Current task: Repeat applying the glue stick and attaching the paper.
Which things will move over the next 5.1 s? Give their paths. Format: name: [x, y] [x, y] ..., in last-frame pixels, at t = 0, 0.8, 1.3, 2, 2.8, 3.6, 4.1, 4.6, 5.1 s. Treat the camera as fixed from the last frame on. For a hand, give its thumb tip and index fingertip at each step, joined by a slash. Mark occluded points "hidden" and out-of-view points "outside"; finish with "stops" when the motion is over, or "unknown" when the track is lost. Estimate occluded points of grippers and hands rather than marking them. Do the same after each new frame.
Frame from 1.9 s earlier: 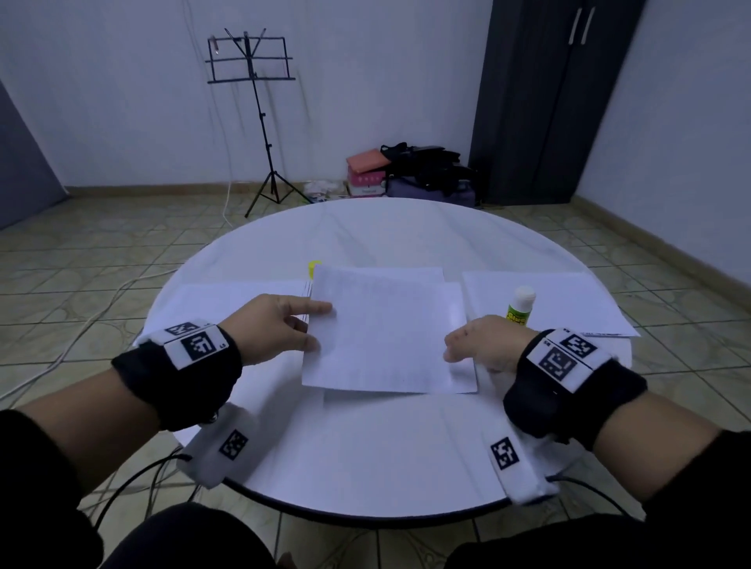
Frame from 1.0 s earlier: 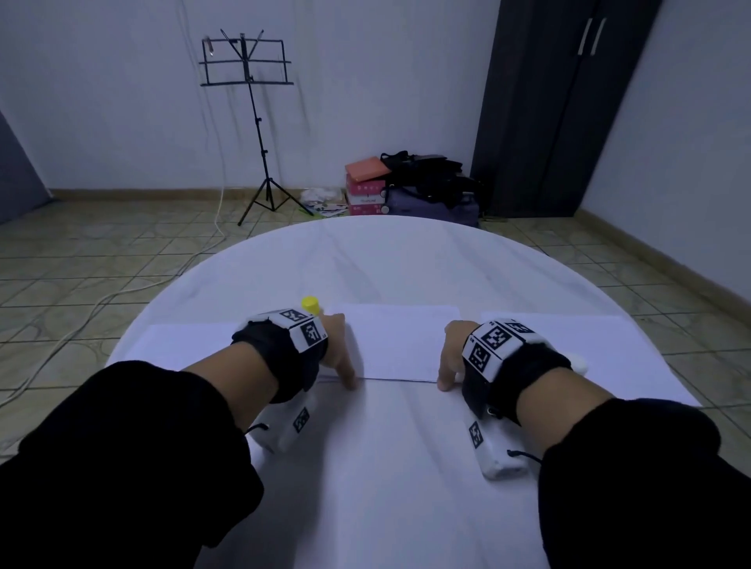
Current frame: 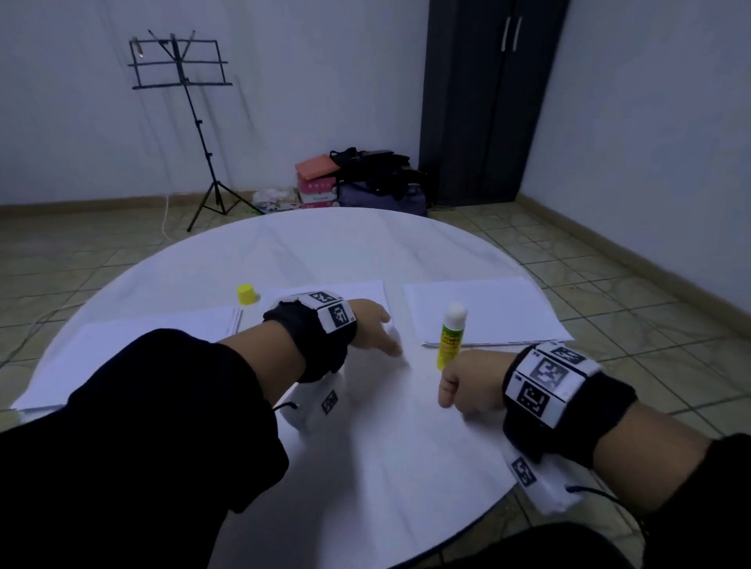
white paper sheet: [483, 311] [483, 311] [482, 306] [484, 306] [482, 306] [483, 301] [481, 293] [484, 292] [382, 274]
left hand: [400, 347]/[384, 310] [432, 322]/[418, 273] [435, 322]/[432, 272] [422, 313]/[431, 300] [434, 316]/[438, 316] [437, 317]/[444, 307] [438, 305]/[442, 304] [432, 310]/[438, 302] [338, 288]/[336, 265]
right hand: [449, 401]/[444, 399] [511, 328]/[497, 328] [513, 336]/[502, 339] [513, 334]/[497, 331] [512, 337]/[499, 334] [505, 336]/[499, 328] [500, 325]/[505, 324] [532, 289]/[554, 298] [488, 354]/[491, 320]

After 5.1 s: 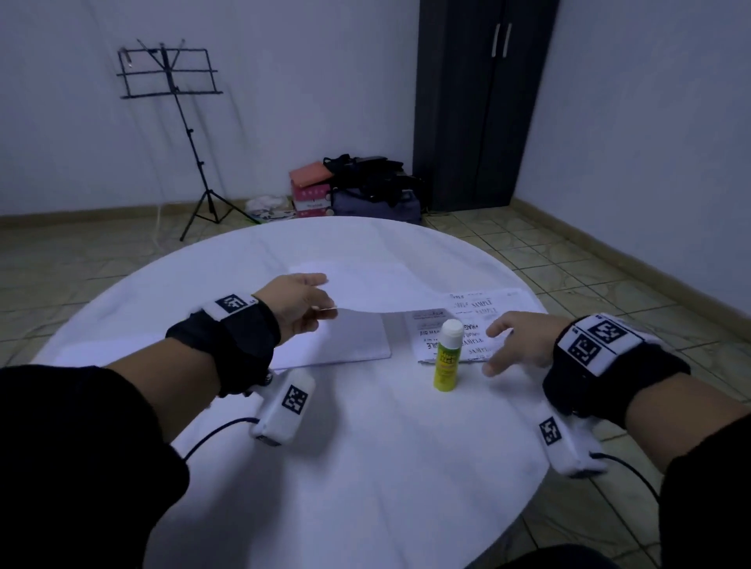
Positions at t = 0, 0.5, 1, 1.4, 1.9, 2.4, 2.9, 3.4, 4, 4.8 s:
white paper sheet: [373, 290] [325, 422] [321, 438] stops
yellow glue stick: [448, 355] [441, 358] [316, 364] [253, 359] [343, 353] [297, 379] [231, 452] [381, 445] [387, 362] [460, 360]
left hand: [328, 305]/[326, 280] [238, 463]/[251, 412] [260, 490]/[275, 434] [259, 493]/[263, 428] [258, 498]/[266, 423] [250, 515]/[257, 391] [245, 515]/[257, 427] [231, 529]/[251, 415] [234, 509]/[283, 398] [231, 527]/[281, 408]
right hand: [485, 372]/[488, 334] [434, 371]/[442, 370] [313, 375]/[313, 351] [242, 368]/[253, 336] [339, 354]/[344, 326] [274, 371]/[311, 374] [209, 459]/[245, 448] [356, 445]/[389, 431] [363, 354]/[400, 360] [445, 375]/[440, 355]

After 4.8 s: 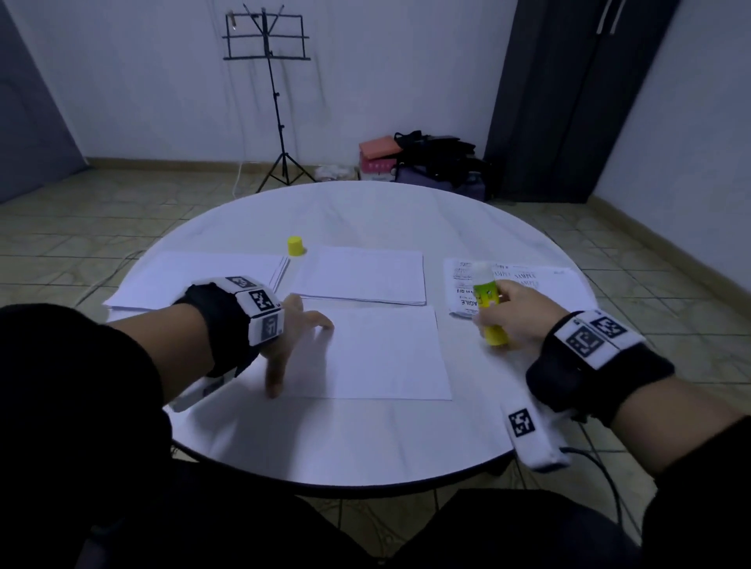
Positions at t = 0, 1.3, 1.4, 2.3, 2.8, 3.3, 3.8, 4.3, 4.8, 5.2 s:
white paper sheet: [199, 275] [199, 275] [199, 275] [170, 262] [161, 252] [192, 219] [317, 314] [338, 342] [327, 345] [319, 346]
left hand: [273, 399]/[324, 327] [213, 280]/[214, 255] [194, 289]/[183, 264] unknown
right hand: [474, 323]/[473, 306] [261, 277]/[284, 270] [254, 276]/[274, 269] [236, 290]/[247, 281] [230, 266]/[249, 268] [264, 242]/[281, 242] [416, 360]/[427, 360] [426, 390]/[444, 382] [428, 392]/[447, 382] [428, 397]/[446, 382]

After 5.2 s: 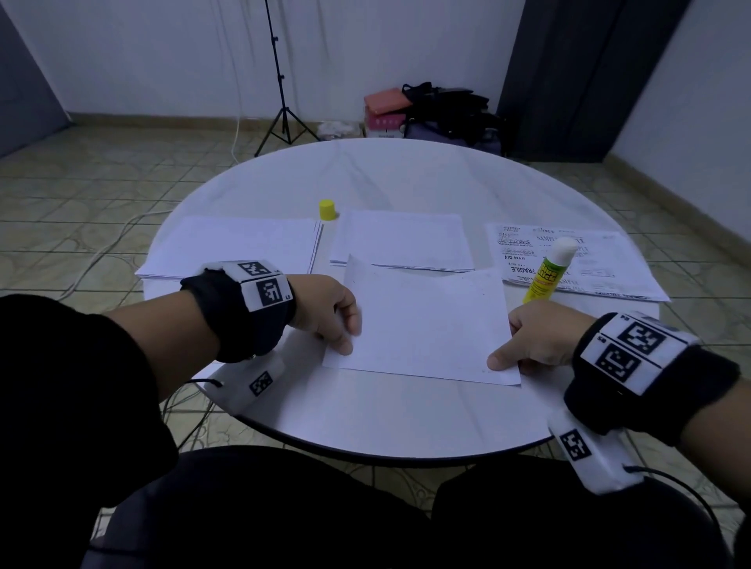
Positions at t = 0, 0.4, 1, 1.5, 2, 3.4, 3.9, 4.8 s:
white paper sheet: [422, 321] [421, 321] [423, 329] [429, 319] [429, 319] [429, 319] [429, 319] [413, 295]
left hand: [351, 350]/[353, 331] [352, 350]/[354, 330] [351, 352]/[366, 310] [431, 358]/[416, 295] [388, 367]/[393, 289] [331, 358]/[344, 286] [335, 343]/[348, 270] [317, 299]/[340, 274]
right hand: [489, 367]/[510, 353] [489, 366]/[510, 352] [488, 365]/[496, 304] [504, 375]/[489, 317] [503, 374]/[490, 317] [492, 382]/[474, 320] [491, 387]/[468, 309] [455, 322]/[473, 321]

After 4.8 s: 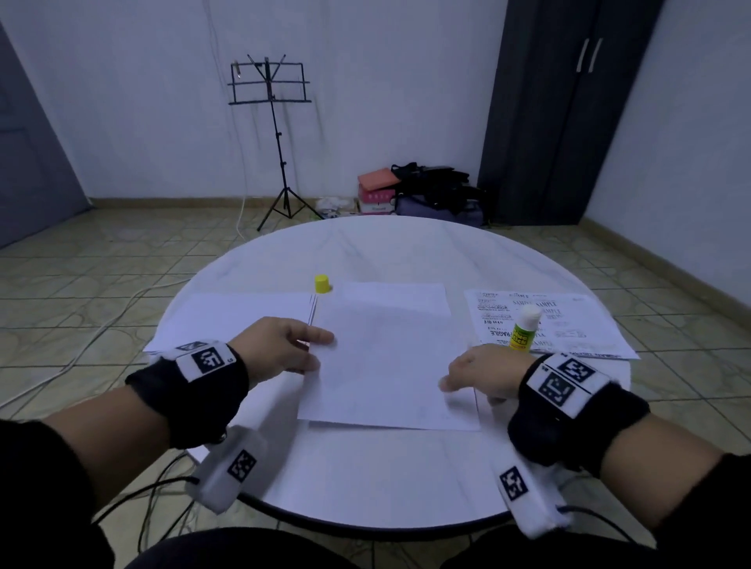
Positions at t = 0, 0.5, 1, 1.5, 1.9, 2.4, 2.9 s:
white paper sheet: [390, 366] [391, 293] [389, 295] [406, 278] stops
left hand: [311, 369]/[331, 345] [351, 320]/[340, 284] [351, 339]/[334, 306] [416, 353]/[398, 313] [486, 323]/[478, 313] [491, 316]/[477, 286] [482, 306]/[490, 279]
right hand: [438, 387]/[455, 385] [421, 335]/[437, 326] [422, 347]/[432, 330] [460, 400]/[475, 398] [579, 369]/[569, 362] [577, 353]/[581, 347] [574, 356]/[575, 354]

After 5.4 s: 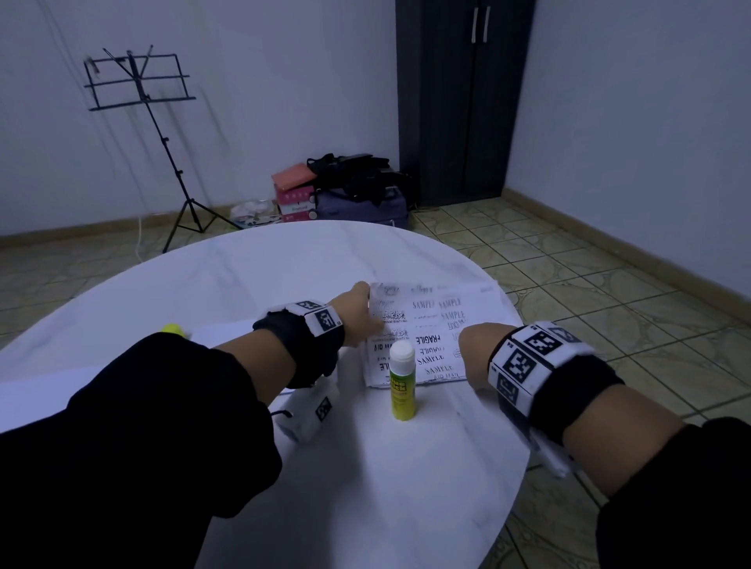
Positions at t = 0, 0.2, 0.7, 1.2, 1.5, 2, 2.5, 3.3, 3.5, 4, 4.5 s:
left hand: [381, 322]/[374, 303] [385, 331]/[395, 294] [379, 351]/[390, 336] [387, 352]/[409, 344] [384, 352]/[405, 345] [399, 326]/[414, 330] [388, 341]/[399, 328] [399, 337]/[409, 332] [396, 340]/[401, 331] stops
right hand: [476, 371]/[479, 371] [478, 382]/[478, 364] [477, 374]/[479, 354] [482, 379]/[478, 354] [474, 380]/[472, 355] [445, 375]/[469, 361] [444, 379]/[468, 363] [425, 347]/[456, 354] [440, 346]/[459, 343] [475, 324]/[494, 323] [473, 363]/[469, 358]

